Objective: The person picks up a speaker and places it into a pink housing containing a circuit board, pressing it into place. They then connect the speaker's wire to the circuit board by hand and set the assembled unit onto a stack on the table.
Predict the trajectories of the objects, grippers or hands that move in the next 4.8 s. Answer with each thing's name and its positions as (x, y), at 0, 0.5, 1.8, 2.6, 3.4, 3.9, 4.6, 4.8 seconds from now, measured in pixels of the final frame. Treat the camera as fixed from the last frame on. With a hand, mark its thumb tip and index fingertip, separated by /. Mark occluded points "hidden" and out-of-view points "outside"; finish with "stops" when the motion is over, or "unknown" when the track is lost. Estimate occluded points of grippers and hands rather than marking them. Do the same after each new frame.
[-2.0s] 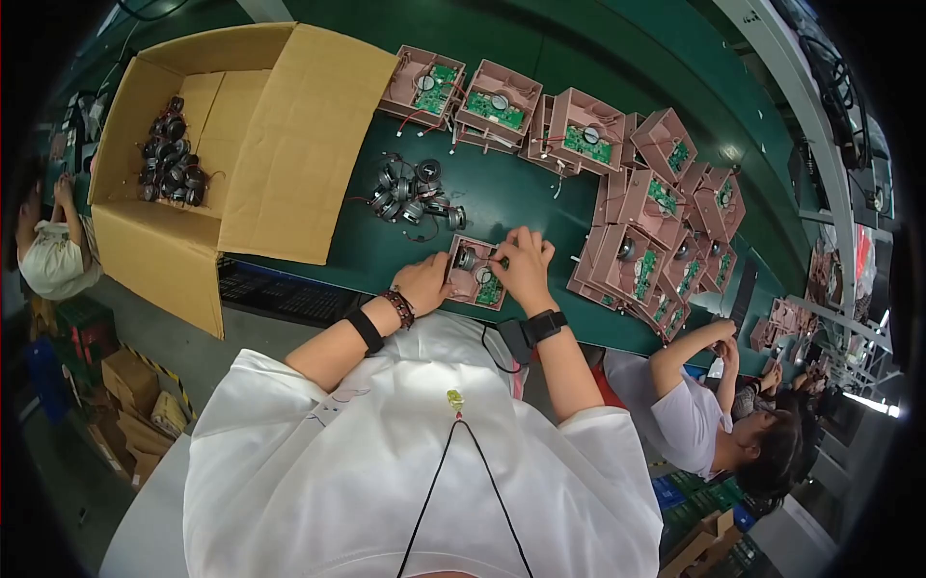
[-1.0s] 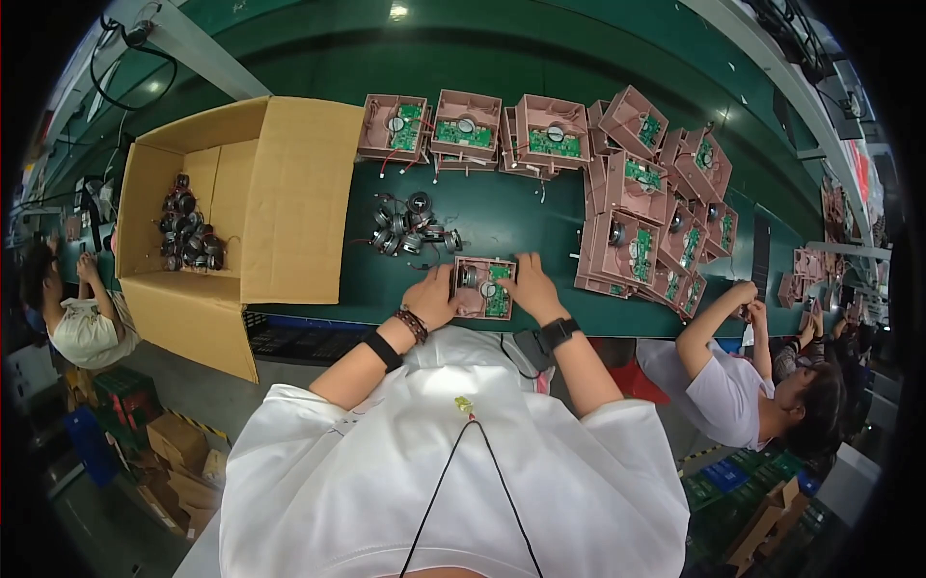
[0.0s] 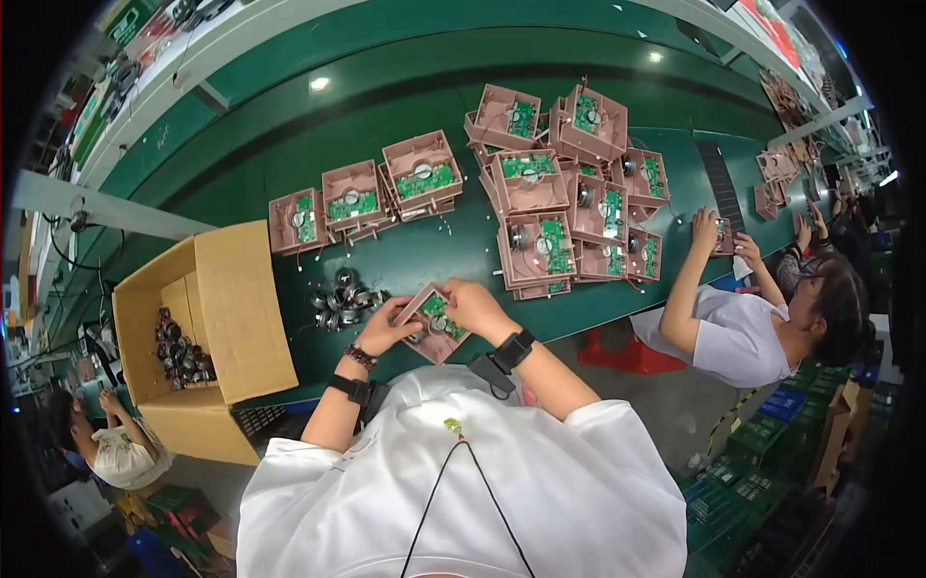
pink housing with circuit board: (433, 324) (542, 316) (538, 245) stops
pink housing with circuit board: (422, 169) (422, 169) (422, 169) (423, 164) (425, 317) (399, 328) (424, 328) (425, 329)
round black speaker: hidden hidden hidden (325, 297) (358, 327) (383, 341) (429, 311) (427, 319)
left hand: (414, 318)/(415, 297) (521, 302)/(528, 267) (387, 314)/(382, 295) (309, 302)/(318, 290) (351, 330)/(360, 318) (383, 360)/(375, 308) (405, 340)/(387, 307) (422, 350)/(398, 309)
right hand: (443, 307)/(443, 288) (554, 298)/(555, 256) (675, 229)/(675, 222) (432, 196)/(425, 186) (462, 342)/(457, 340) (395, 359)/(386, 332) (424, 328)/(427, 304) (426, 335)/(424, 307)

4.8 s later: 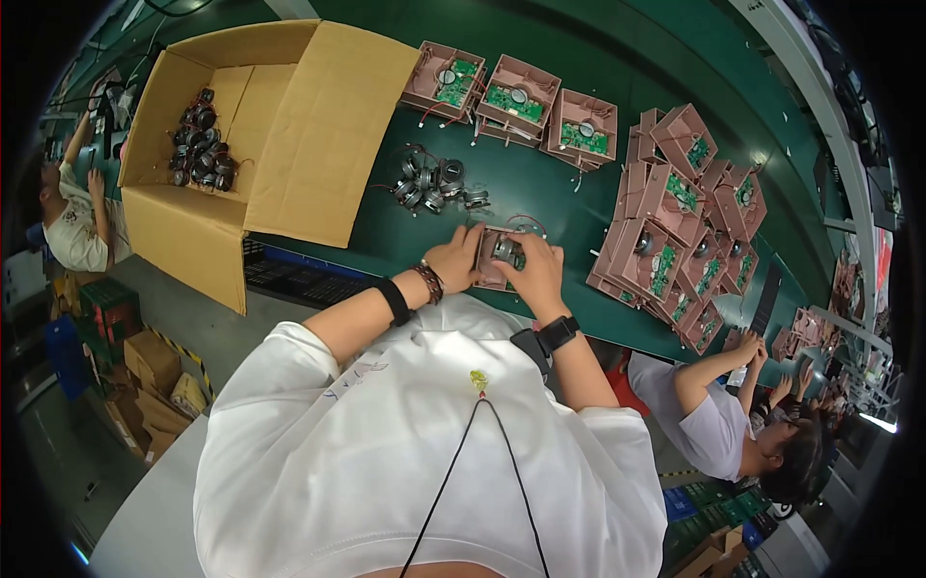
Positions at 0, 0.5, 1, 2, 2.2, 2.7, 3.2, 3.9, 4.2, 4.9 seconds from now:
round black speaker: (508, 251) (497, 248) (495, 247) (484, 243) (486, 245) hidden hidden hidden hidden (492, 247)
left hand: (478, 274)/(479, 223) (480, 279)/(478, 221) (480, 270)/(476, 220) (483, 253)/(475, 231) (482, 252)/(473, 231) (516, 219)/(518, 204) (504, 232)/(495, 228) (510, 241)/(502, 238) (510, 227)/(506, 212) (481, 279)/(473, 244)
right hand: (497, 265)/(512, 238) (493, 263)/(503, 236) (491, 262)/(499, 235) (491, 264)/(498, 241) (492, 263)/(498, 243) (529, 238)/(534, 226) (520, 235)/(529, 221) (521, 240)/(522, 237) (529, 239)/(531, 235) (519, 247)/(522, 243)

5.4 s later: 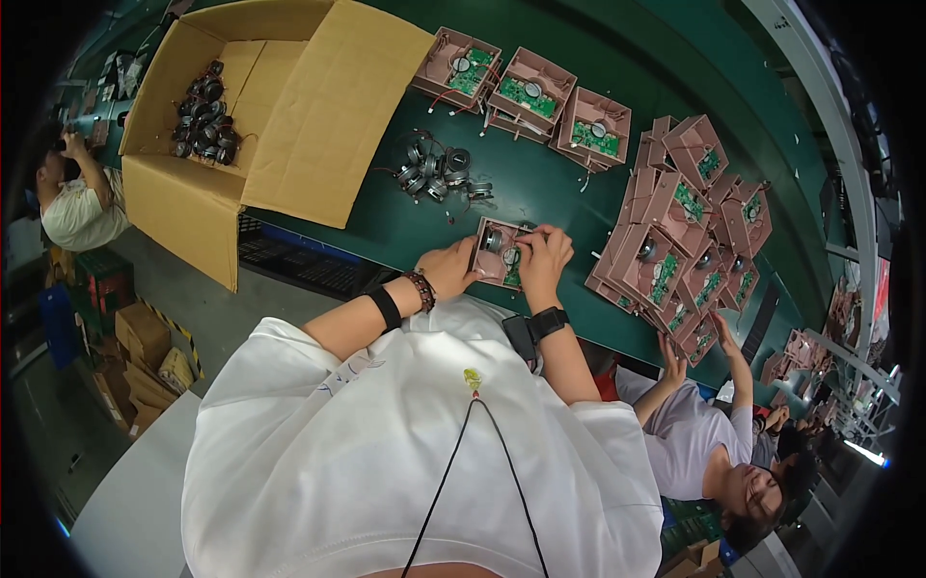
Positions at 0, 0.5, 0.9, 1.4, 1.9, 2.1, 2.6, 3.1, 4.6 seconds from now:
pink housing with circuit board: (502, 254) (502, 255) (502, 256) (502, 256) (501, 256) (500, 255) (501, 255) (504, 253) (652, 286)
round black speaker: (492, 241) (492, 241) (492, 241) (492, 241) (492, 241) (492, 241) (492, 241) (490, 236) (650, 268)
left hand: (478, 274)/(473, 239) (478, 276)/(473, 238) (477, 275)/(474, 235) (478, 277)/(474, 235) (477, 276)/(474, 235) (476, 277)/(472, 237) (475, 272)/(472, 236) (484, 246)/(480, 207) (527, 261)/(538, 229)
right hand: (520, 245)/(524, 241) (521, 245)/(524, 238) (520, 250)/(525, 244) (517, 245)/(524, 240) (523, 246)/(524, 241) (521, 242)/(521, 238) (523, 236)/(528, 232) (518, 245)/(535, 232) (672, 310)/(678, 296)

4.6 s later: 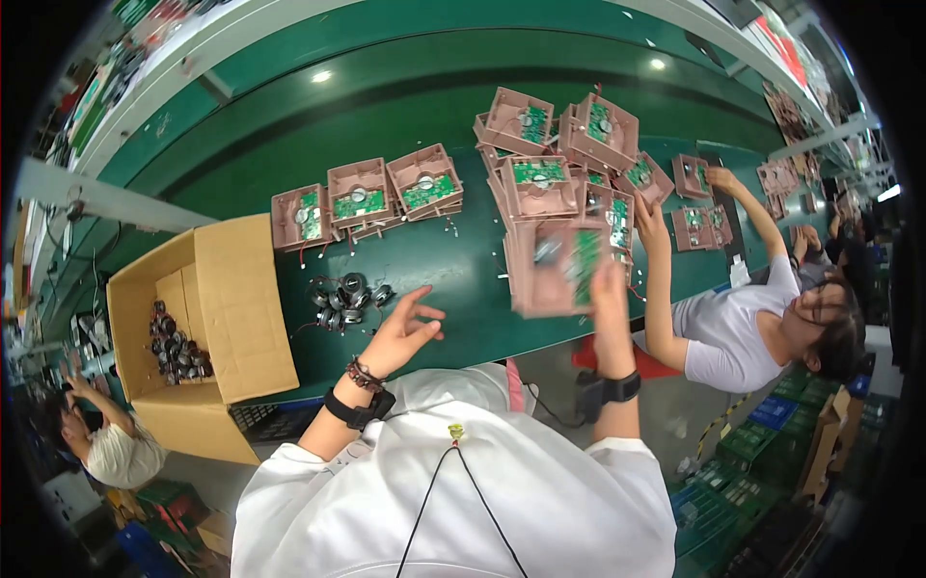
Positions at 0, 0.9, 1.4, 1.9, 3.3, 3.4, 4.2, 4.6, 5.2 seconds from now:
pink housing with circuit board: (561, 266) (568, 194) (568, 194) (568, 194) (568, 194) (568, 194) (568, 194) hidden hidden
pink housing with circuit board: (424, 181) (430, 179) (434, 247) (439, 302) (443, 330) (443, 332) (444, 320) stops
round black speaker: (547, 253) (556, 179) (556, 179) (556, 179) hidden hidden hidden hidden hidden
round black speaker: hidden hidden (360, 280) (376, 280) (443, 312) (439, 315) (431, 313) stops
left hand: (435, 327)/(432, 296) (374, 316)/(373, 298) (383, 308)/(382, 285) (379, 276)/(385, 282) (433, 335)/(409, 323) (432, 337)/(410, 322) (430, 343)/(415, 325) stops
right hand: (591, 271)/(595, 252) (439, 208)/(439, 193) (441, 276)/(438, 270) (458, 337)/(452, 332) (443, 325)/(443, 300) (440, 327)/(440, 302) (438, 325)/(432, 302) stops

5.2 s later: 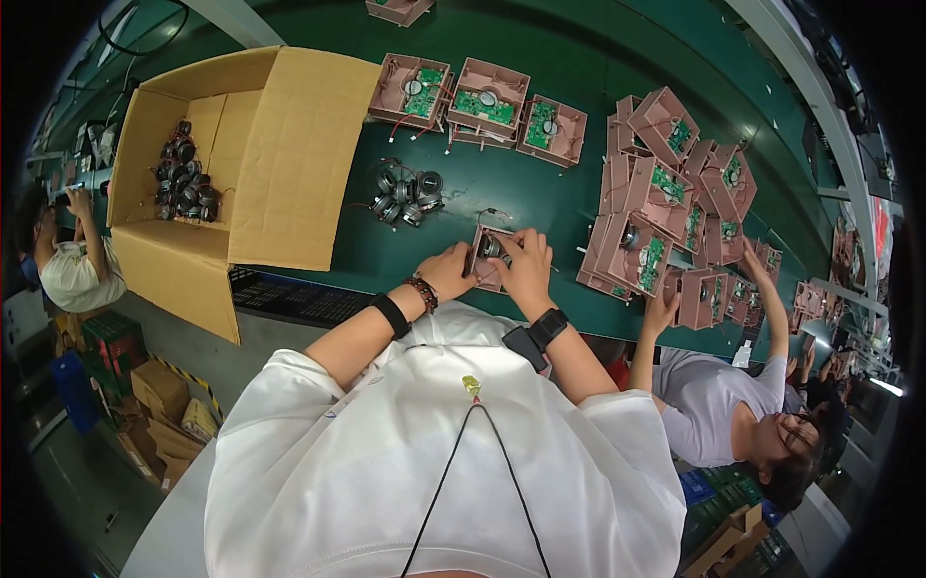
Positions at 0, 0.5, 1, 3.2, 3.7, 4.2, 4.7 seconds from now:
left hand: (474, 277)/(465, 253) (485, 251)/(473, 227) (486, 247)/(478, 226) (479, 259)/(471, 233) (479, 262)/(471, 234) (478, 272)/(473, 238) (477, 250)/(469, 216)
right hand: (492, 263)/(498, 236) (495, 262)/(497, 237) (497, 256)/(500, 239) (523, 247)/(528, 244) (515, 248)/(522, 243) (517, 249)/(519, 243) (517, 252)/(535, 237)

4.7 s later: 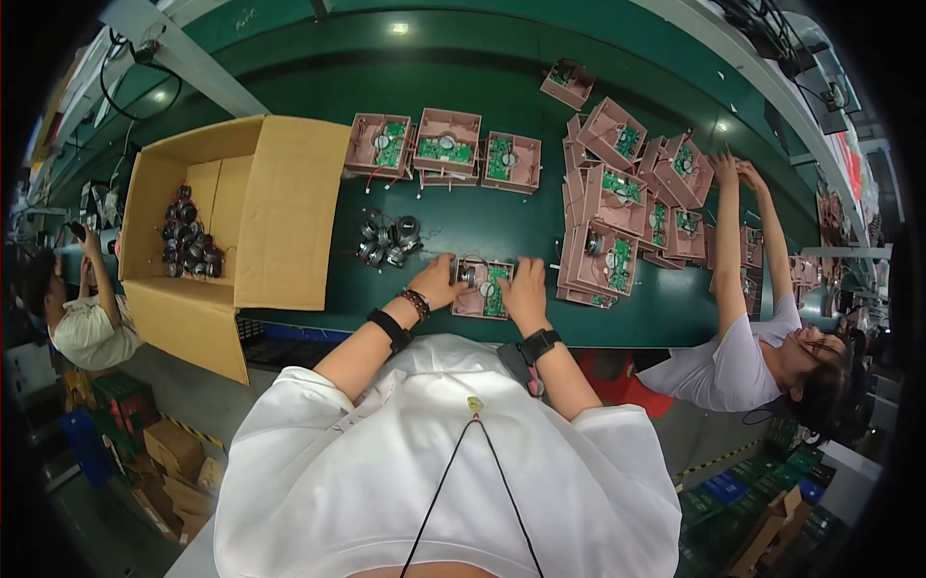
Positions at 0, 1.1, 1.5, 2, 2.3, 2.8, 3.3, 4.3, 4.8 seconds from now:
pink housing with circuit board: (605, 257) (605, 257) (605, 257) (623, 278) (626, 287) (675, 301) (660, 309) (645, 304) (655, 304)
pink housing with circuit board: (482, 288) (629, 321) (631, 290) (667, 283) (667, 283) (667, 283) hidden hidden hidden
round black speaker: (464, 272) (623, 312) (617, 283) hidden hidden hidden hidden hidden hidden
stack of pink housings: (582, 279) (582, 279) (582, 279) (583, 280) (584, 280) (596, 284) (599, 296) (596, 288) (607, 299)
left hand: (462, 284)/(451, 254) (538, 254)/(533, 252) (557, 233)/(564, 248) (576, 254)/(580, 263) (579, 253)/(574, 266) (571, 260)/(564, 263) (578, 277)/(571, 279) (574, 295)/(562, 270) (596, 301)/(585, 271)
right hand: (498, 281)/(514, 264) (630, 347)/(638, 339) (633, 306)/(646, 296) (645, 289)/(638, 272) (637, 295)/(636, 292) (688, 318)/(677, 315) (671, 319)/(662, 317) (659, 306)/(655, 305) (665, 304)/(672, 303)

